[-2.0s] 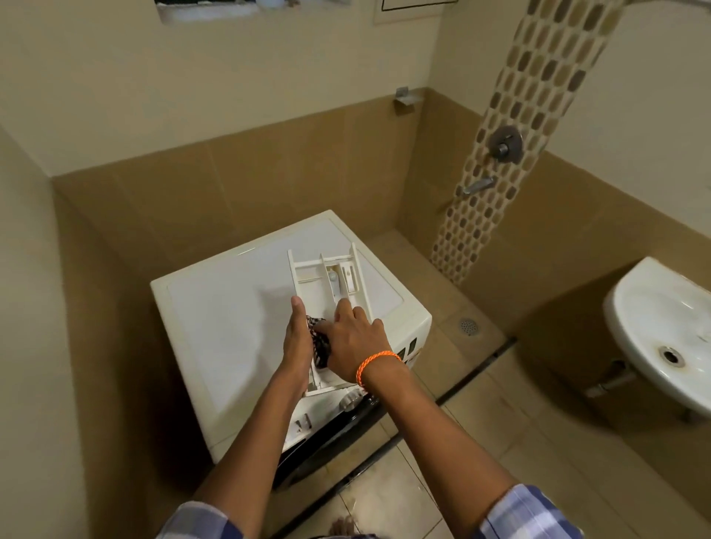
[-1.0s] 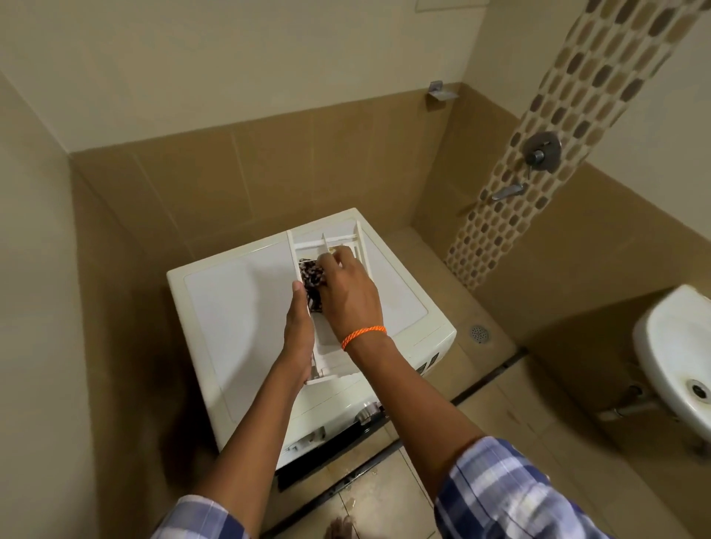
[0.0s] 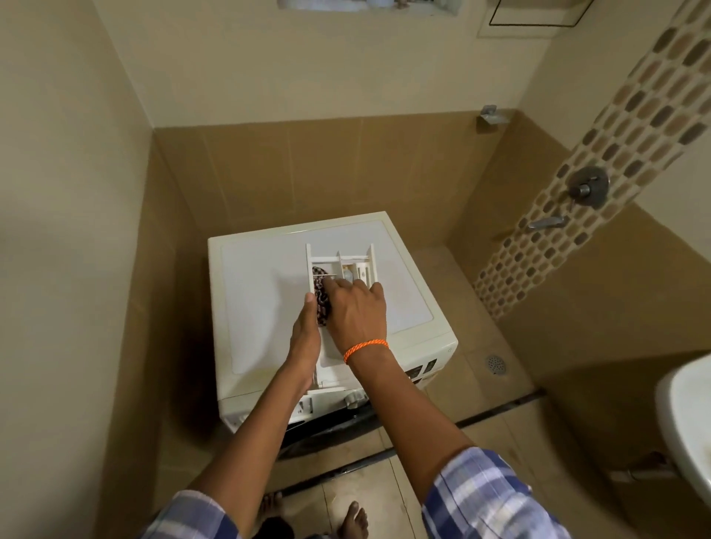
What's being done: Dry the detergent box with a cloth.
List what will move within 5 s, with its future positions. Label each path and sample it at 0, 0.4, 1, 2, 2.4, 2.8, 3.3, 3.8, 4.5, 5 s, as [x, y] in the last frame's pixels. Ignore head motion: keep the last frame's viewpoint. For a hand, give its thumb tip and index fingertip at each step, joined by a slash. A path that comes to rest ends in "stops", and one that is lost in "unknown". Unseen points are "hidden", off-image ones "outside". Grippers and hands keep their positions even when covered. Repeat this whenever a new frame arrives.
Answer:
white plastic detergent drawer: [342, 317] [316, 314] [298, 301] [290, 279] [286, 278] [264, 279] [266, 296] [262, 289] [264, 291] [247, 286]
brown and white checked cloth: [321, 297] [296, 293] [275, 316] [268, 287] [265, 261] [241, 285] [248, 316] [242, 252] [239, 278] [229, 303]
left hand: [309, 292]/[323, 293] [282, 290]/[296, 291] [265, 275]/[276, 280] [254, 252]/[273, 265] [255, 257]/[273, 256] [227, 259]/[250, 268] [231, 270]/[243, 278] [233, 265]/[251, 272] [230, 271]/[252, 274] [212, 266]/[221, 272]
right hand: [332, 302]/[331, 295] [309, 299]/[303, 283] [281, 327]/[285, 321] [283, 309]/[275, 281] [266, 265]/[267, 241] [243, 294]/[235, 264] [239, 328]/[253, 320] [243, 269]/[247, 236] [245, 290]/[242, 266] [228, 313]/[230, 300]

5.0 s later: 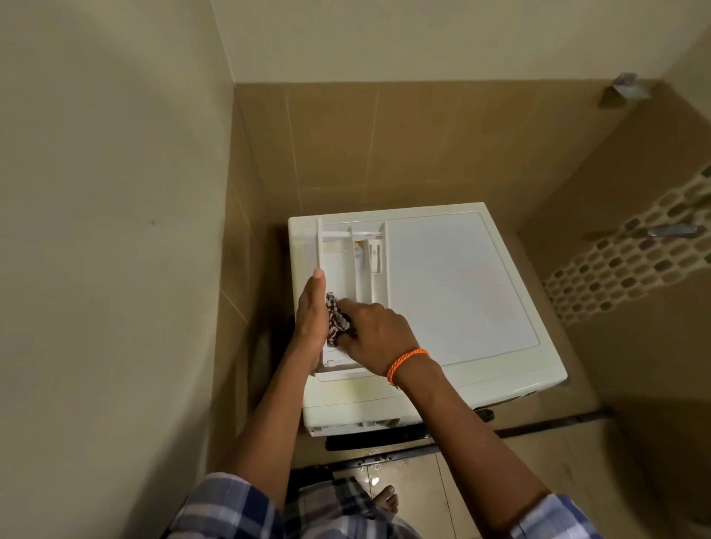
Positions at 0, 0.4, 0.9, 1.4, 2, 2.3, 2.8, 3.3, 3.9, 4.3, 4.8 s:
white plastic detergent drawer: [352, 297] [346, 270] [338, 268] [351, 282] [347, 288] [350, 292] [353, 301] [355, 302] [356, 299] [366, 303] [357, 303]
brown and white checked cloth: [337, 319] [380, 278] [349, 293] [410, 247] [359, 310] [394, 254] [356, 319] [394, 257] [366, 315] [379, 295] [370, 297]
left hand: [320, 273]/[320, 274] [303, 236]/[309, 246] [300, 240]/[317, 249] [305, 247]/[311, 254] [310, 262]/[310, 267] [314, 264]/[314, 270] [318, 270]/[317, 276] [320, 277]/[318, 279] [320, 272]/[319, 271] [335, 278]/[334, 277] [325, 273]/[325, 278]
right hand: [336, 332]/[337, 315] [389, 287]/[383, 265] [352, 293]/[371, 275] [417, 243]/[467, 211] [363, 304]/[362, 285] [385, 271]/[413, 237] [351, 335]/[361, 301] [388, 269]/[412, 233] [363, 342]/[370, 333] [368, 316]/[383, 302] [376, 337]/[380, 317]

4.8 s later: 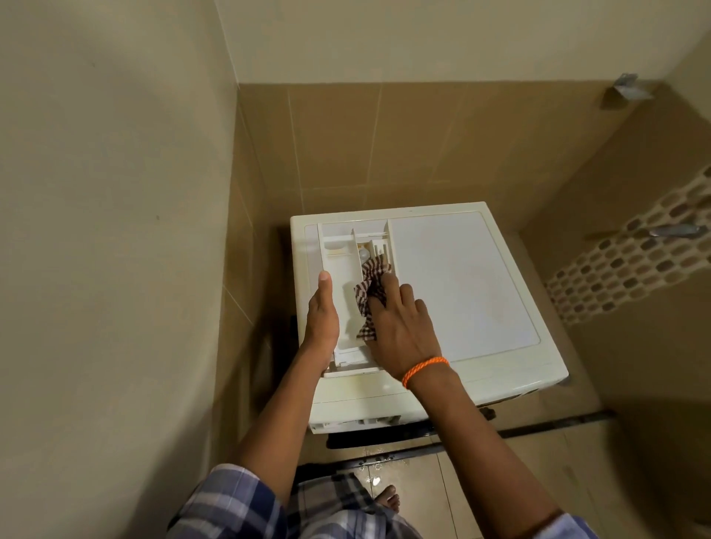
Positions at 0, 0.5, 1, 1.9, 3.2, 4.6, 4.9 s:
brown and white checked cloth: [371, 293] [363, 324] [367, 319] [372, 328] [378, 335] [380, 340] [343, 343]
right hand: [378, 333]/[381, 313] [360, 356]/[367, 311] [361, 340]/[370, 300] [363, 345]/[379, 328] [369, 349]/[380, 332] [372, 330]/[389, 340] [331, 358]/[344, 358]

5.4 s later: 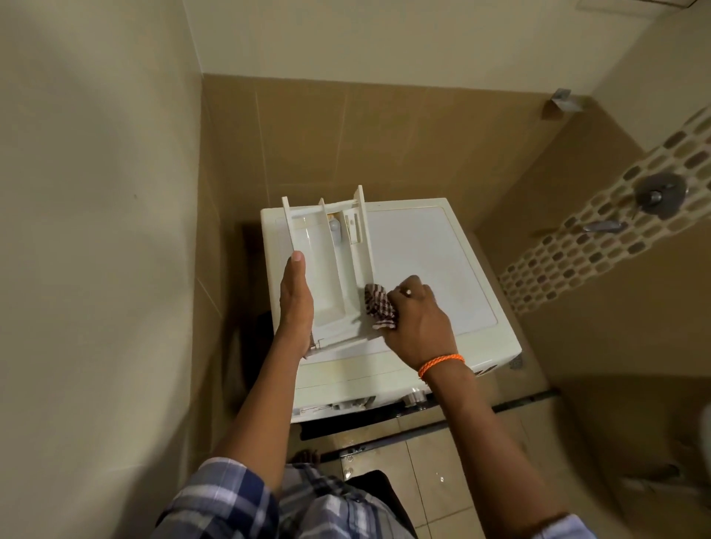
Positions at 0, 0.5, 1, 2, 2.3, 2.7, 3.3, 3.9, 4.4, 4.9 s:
white plastic detergent drawer: [336, 276] [338, 276] [337, 272] [325, 270] [337, 264] [337, 279] [346, 290] [356, 295] [346, 290] [337, 283]
brown and white checked cloth: [380, 307] [366, 333] [370, 328] [361, 328] [339, 328] [379, 317] [381, 271] [361, 306] [354, 310] [370, 307]
left hand: [300, 247]/[299, 251] [301, 253]/[297, 251] [299, 251]/[296, 250] [288, 246]/[294, 251] [301, 243]/[309, 250] [297, 259]/[303, 267] [310, 264]/[313, 272] [326, 264]/[323, 264] [315, 264]/[311, 265] [306, 256]/[303, 258]
right hand: [382, 321]/[392, 311] [379, 348]/[363, 328] [386, 345]/[370, 318] [380, 346]/[359, 318] [362, 350]/[354, 330] [400, 334]/[399, 327] [373, 296]/[374, 269] [346, 336]/[359, 304] [346, 333]/[364, 321] [357, 332]/[379, 328]

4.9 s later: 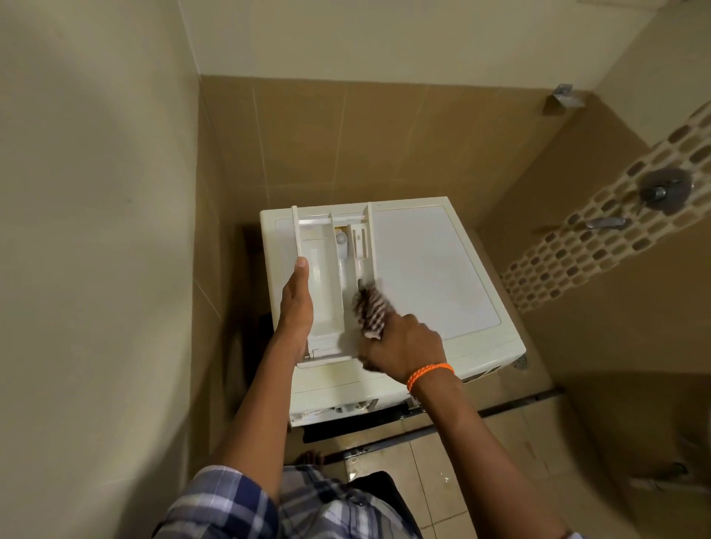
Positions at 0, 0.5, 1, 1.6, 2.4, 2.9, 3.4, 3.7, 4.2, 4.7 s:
white plastic detergent drawer: [338, 286] [357, 290] [347, 288] [359, 281] [368, 299] [368, 296] [374, 267] [372, 266] [368, 290] [378, 301]
brown and white checked cloth: [371, 310] [379, 306] [404, 312] [397, 305] [421, 246] [419, 249] [401, 289] [395, 247] [368, 242] [381, 241]
left hand: [306, 259]/[303, 260] [329, 261]/[326, 258] [310, 263]/[308, 267] [327, 260]/[311, 246] [387, 287]/[373, 281] [383, 283]/[380, 278] [377, 270]/[375, 267] [365, 239]/[382, 241] [347, 258]/[373, 268] [360, 251]/[359, 268]
right hand: [359, 336]/[381, 331] [369, 320]/[384, 303] [398, 315]/[396, 312] [380, 309]/[386, 298] [399, 244]/[403, 253] [398, 245]/[392, 259] [383, 298]/[380, 300] [378, 251]/[375, 254] [361, 274]/[381, 237] [398, 260]/[402, 215]

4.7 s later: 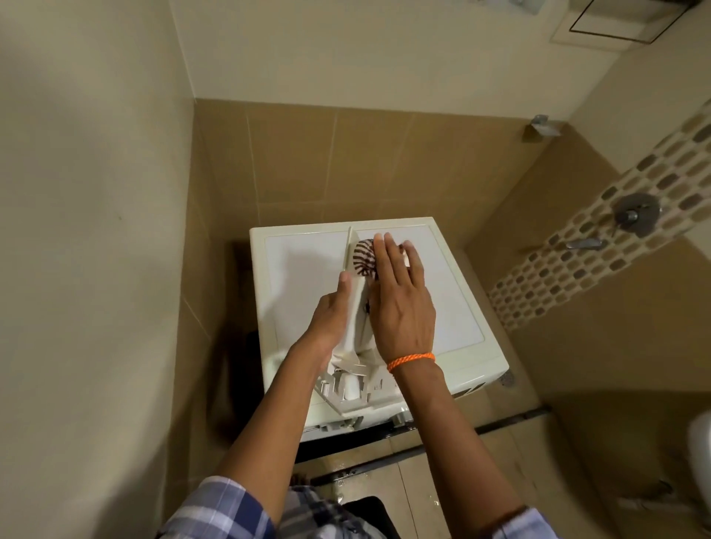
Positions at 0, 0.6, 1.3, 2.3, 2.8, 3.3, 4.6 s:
white plastic detergent drawer: [362, 318] [364, 315] [341, 303] [344, 313] [351, 298] [358, 267] [337, 252]
brown and white checked cloth: [366, 260] [367, 254] [359, 293] [381, 266] [395, 274] [375, 307] [365, 329]
left hand: [345, 269]/[345, 286] [337, 263]/[343, 282] [306, 251]/[329, 277] [304, 261]/[338, 272] [311, 249]/[344, 264] [341, 242]/[349, 241] [316, 229]/[318, 227]
right hand: [382, 278]/[385, 235] [393, 280]/[380, 233] [377, 317]/[358, 283] [385, 280]/[383, 242] [395, 272]/[390, 239] [379, 326]/[364, 300] [381, 340]/[368, 307]

